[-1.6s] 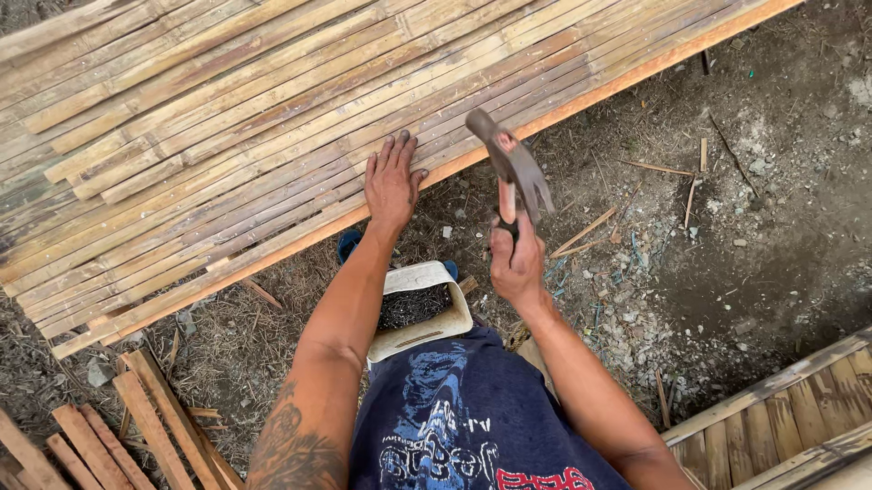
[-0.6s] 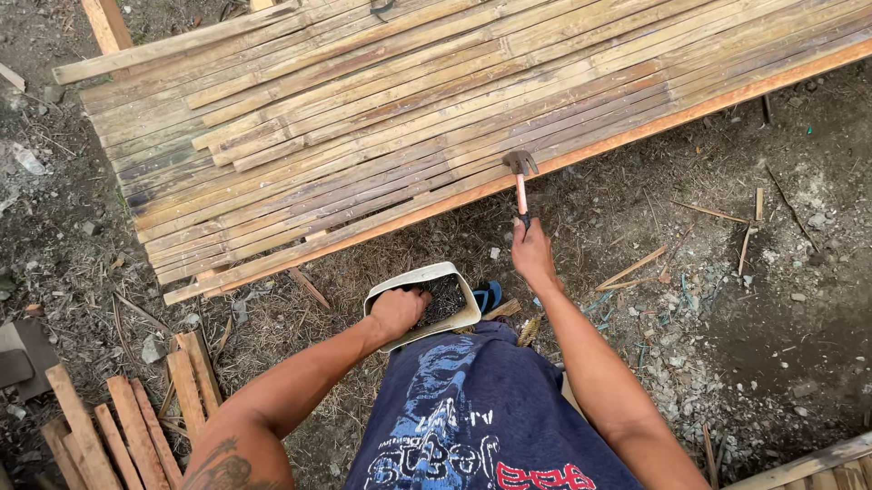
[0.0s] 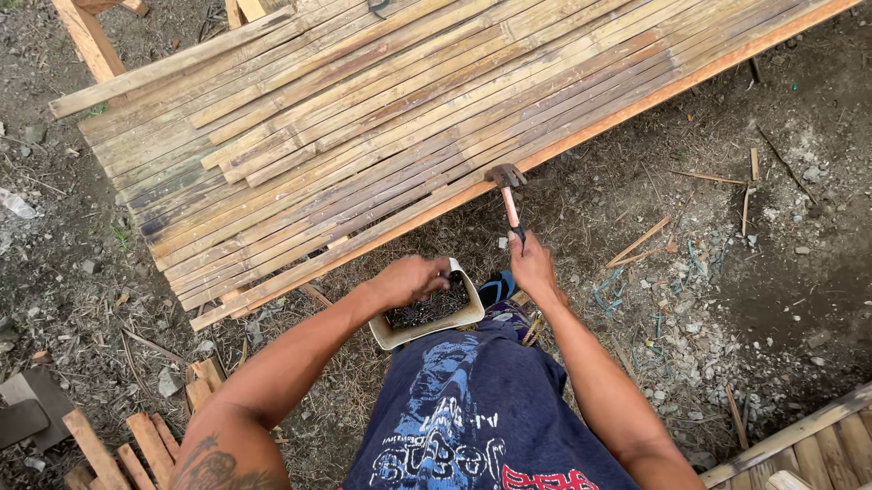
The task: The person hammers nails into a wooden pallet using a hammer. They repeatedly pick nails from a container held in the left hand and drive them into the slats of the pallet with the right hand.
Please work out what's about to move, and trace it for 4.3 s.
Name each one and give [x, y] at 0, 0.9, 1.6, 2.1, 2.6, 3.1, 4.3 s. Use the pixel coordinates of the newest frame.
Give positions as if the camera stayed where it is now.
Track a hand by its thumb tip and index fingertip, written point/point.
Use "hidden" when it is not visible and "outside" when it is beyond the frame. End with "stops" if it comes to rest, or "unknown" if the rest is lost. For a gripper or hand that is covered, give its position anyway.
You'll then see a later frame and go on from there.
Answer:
claw hammer: [510, 200] [473, 208] [461, 217] [453, 194] [427, 221] [388, 246] [363, 221]
weathered bamboo slat: [579, 124] [568, 124] [575, 129] [591, 120] [591, 120] [575, 130] [549, 158]
left hand: [446, 281]/[439, 276] [428, 210]/[412, 174] [425, 208]/[407, 173] [442, 347]/[443, 343] [450, 357]/[446, 346] [336, 240]/[329, 235] [335, 271]/[329, 259]
right hand: [511, 234]/[520, 242] [483, 243]/[494, 249] [473, 240]/[483, 240] [477, 227]/[489, 229] [451, 250]/[463, 246] [414, 272]/[428, 269] [392, 257]/[402, 253]

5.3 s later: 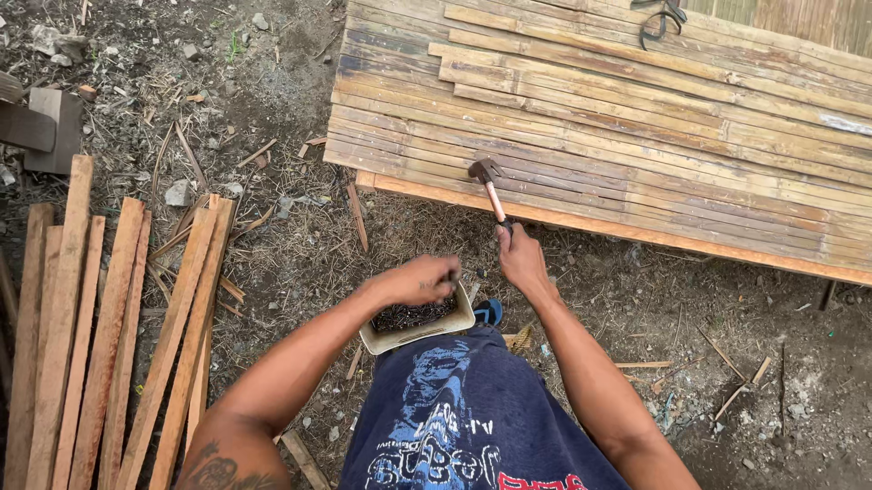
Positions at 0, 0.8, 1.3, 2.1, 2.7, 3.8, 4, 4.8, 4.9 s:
claw hammer: [492, 193] [394, 178] [442, 176] [485, 209] [423, 185] [820, 338] [848, 348] outside outside
weathered bamboo slat: [729, 237] [663, 231] [667, 230] [656, 233] [699, 237] hidden hidden hidden hidden
left hand: [449, 287]/[450, 282] [374, 176]/[369, 167] [350, 160]/[354, 158] [346, 155]/[352, 156] [333, 156]/[312, 153] [686, 373]/[687, 366] [803, 368]/[799, 359] outside outside
right hand: [501, 225]/[509, 233] [416, 210]/[427, 215] [429, 209]/[432, 209] [424, 198]/[426, 199] [437, 222]/[444, 220] [791, 365]/[781, 369] [823, 371]/[817, 378] outside outside

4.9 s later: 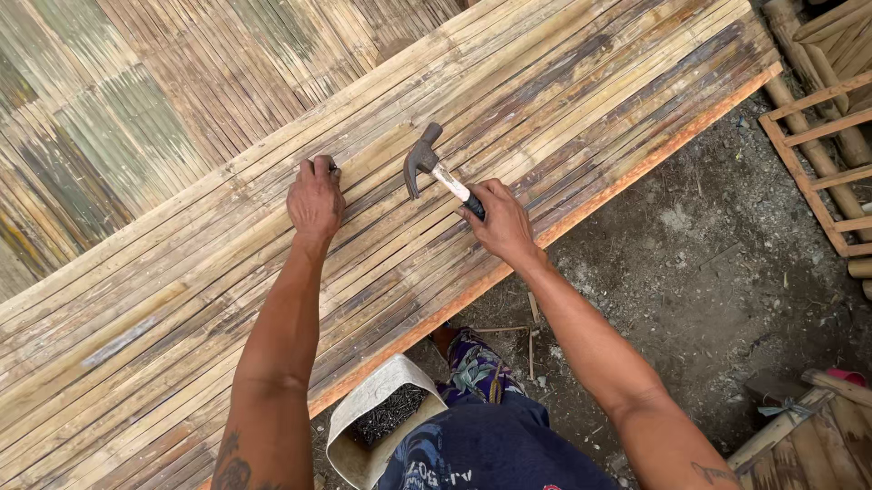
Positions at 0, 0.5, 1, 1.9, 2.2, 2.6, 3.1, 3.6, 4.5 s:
claw hammer: [444, 177] [486, 192] [576, 166] [709, 67] [696, 62] [694, 57] [711, 63] [721, 72] [712, 76]
long pale bamboo slat: [352, 167] [414, 259] [473, 216] [507, 202] [491, 208] [497, 215] [517, 201] [508, 208] [486, 223]
left hand: [339, 173]/[331, 167] [369, 290]/[360, 288] [535, 194]/[531, 188] [606, 146]/[604, 136] [599, 149]/[599, 140] [631, 124]/[635, 118] [688, 57]/[684, 54] [684, 61]/[680, 55] [647, 79]/[654, 44]
right hand: [461, 212]/[467, 190] [500, 222]/[505, 198] [579, 199]/[584, 190] [686, 87]/[691, 90] [675, 83]/[680, 79] [672, 78]/[677, 74] [708, 91]/[707, 84] [736, 106]/[735, 101] [724, 88]/[720, 92]

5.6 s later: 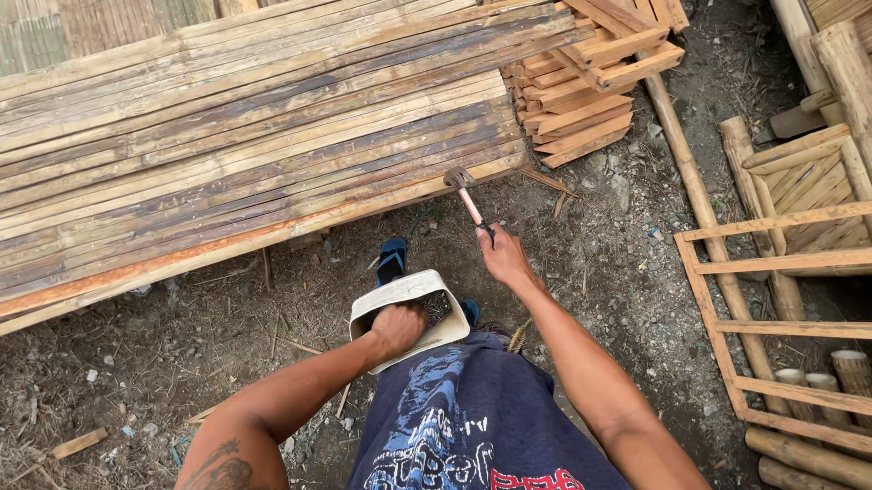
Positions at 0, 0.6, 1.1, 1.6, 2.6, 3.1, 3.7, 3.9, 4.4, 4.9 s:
claw hammer: [469, 201] [457, 216] [454, 208] [441, 208] [443, 215] [413, 237] [381, 226] [370, 214] [334, 213] [349, 214]
long pale bamboo slat: [163, 272] [163, 272] [194, 278] [182, 292] [119, 300] [119, 300] [119, 300] [119, 300] [136, 276] [135, 278]
left hand: [413, 324]/[411, 320] [437, 304]/[436, 290] [415, 193]/[412, 186] [392, 215]/[383, 185] [396, 315]/[405, 311] [401, 351]/[405, 343] [341, 339]/[342, 328] [303, 253]/[298, 237] [325, 203]/[322, 197] [314, 216]/[292, 183]
right hand: [480, 230]/[487, 235] [470, 245]/[479, 249] [469, 245]/[478, 249] [456, 243]/[466, 249] [455, 243]/[466, 247] [430, 261]/[442, 262] [392, 254]/[405, 257] [383, 246]/[396, 250] [344, 250]/[356, 243] [362, 251]/[376, 256]

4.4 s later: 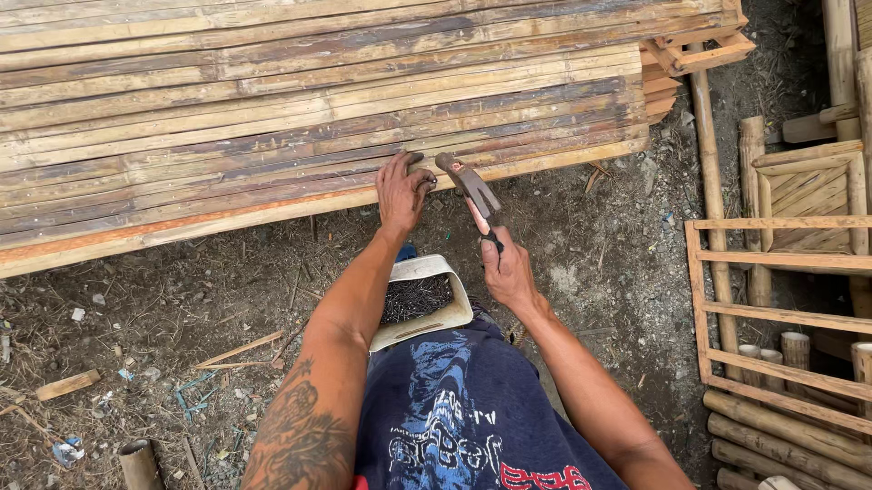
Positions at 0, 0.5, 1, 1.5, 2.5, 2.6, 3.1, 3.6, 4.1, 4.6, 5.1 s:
claw hammer: [476, 204] [479, 206] [479, 197] [458, 205] [370, 207] [372, 207] [377, 206] [383, 191] [370, 191] [404, 221] [362, 209]
long pale bamboo slat: [191, 231] [184, 234] [179, 225] [158, 231] [141, 222] [141, 222] [141, 222] [155, 201] [151, 198] [165, 202] [137, 228]
left hand: [434, 188]/[432, 181] [412, 198]/[398, 160] [411, 197]/[396, 161] [415, 197]/[401, 160] [315, 311]/[318, 298] [314, 311]/[318, 299] [323, 250]/[341, 235] [347, 173]/[345, 165] [338, 189]/[339, 155] [332, 193]/[329, 149] [297, 225]/[303, 203]
right hand: [486, 244]/[487, 237] [491, 245]/[495, 252] [481, 239]/[482, 232] [472, 234]/[478, 238] [379, 239]/[391, 247] [381, 239]/[391, 247] [384, 236]/[395, 247] [390, 229]/[398, 234] [381, 234]/[388, 243] [382, 231]/[384, 234] [370, 233]/[380, 241]

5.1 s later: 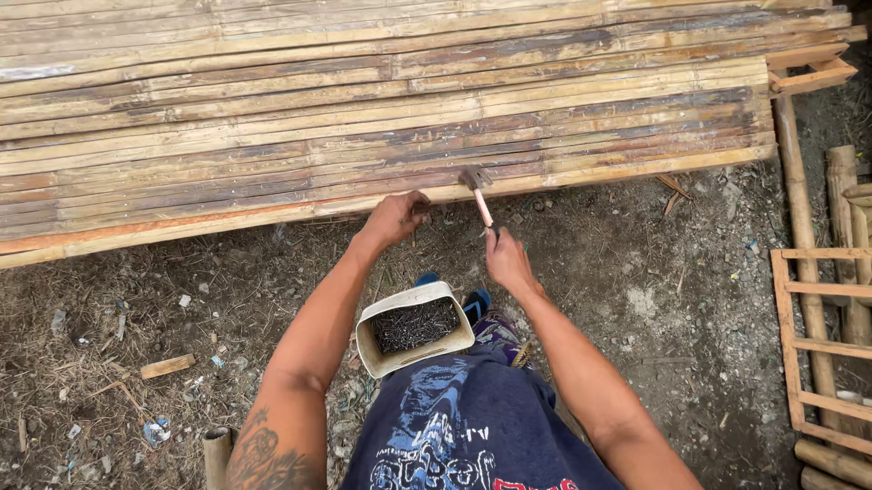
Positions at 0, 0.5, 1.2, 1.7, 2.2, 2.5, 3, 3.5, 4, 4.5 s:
claw hammer: [482, 203] [464, 209] [438, 217] [409, 193] [405, 195] [426, 194] [417, 192] [420, 183] [393, 207] [389, 217]
long pale bamboo slat: [293, 214] [293, 214] [293, 214] [320, 187] [329, 187] [343, 186] [347, 188] [340, 188] [359, 193] [359, 193]
left hand: [422, 217]/[427, 197] [434, 325]/[435, 323] [415, 359]/[414, 349] [369, 181]/[364, 174] [382, 180]/[378, 174] [355, 194]/[356, 173] [350, 194]/[352, 179] [339, 197]/[342, 184] [374, 311]/[380, 308] [377, 332]/[380, 324]
right hand: [490, 225]/[497, 234] [478, 237]/[487, 242] [454, 243]/[465, 250] [423, 227]/[434, 232] [414, 223]/[426, 228] [433, 221]/[445, 231] [428, 224]/[438, 231] [417, 221]/[425, 215] [411, 235]/[426, 241] [404, 245]/[420, 248]

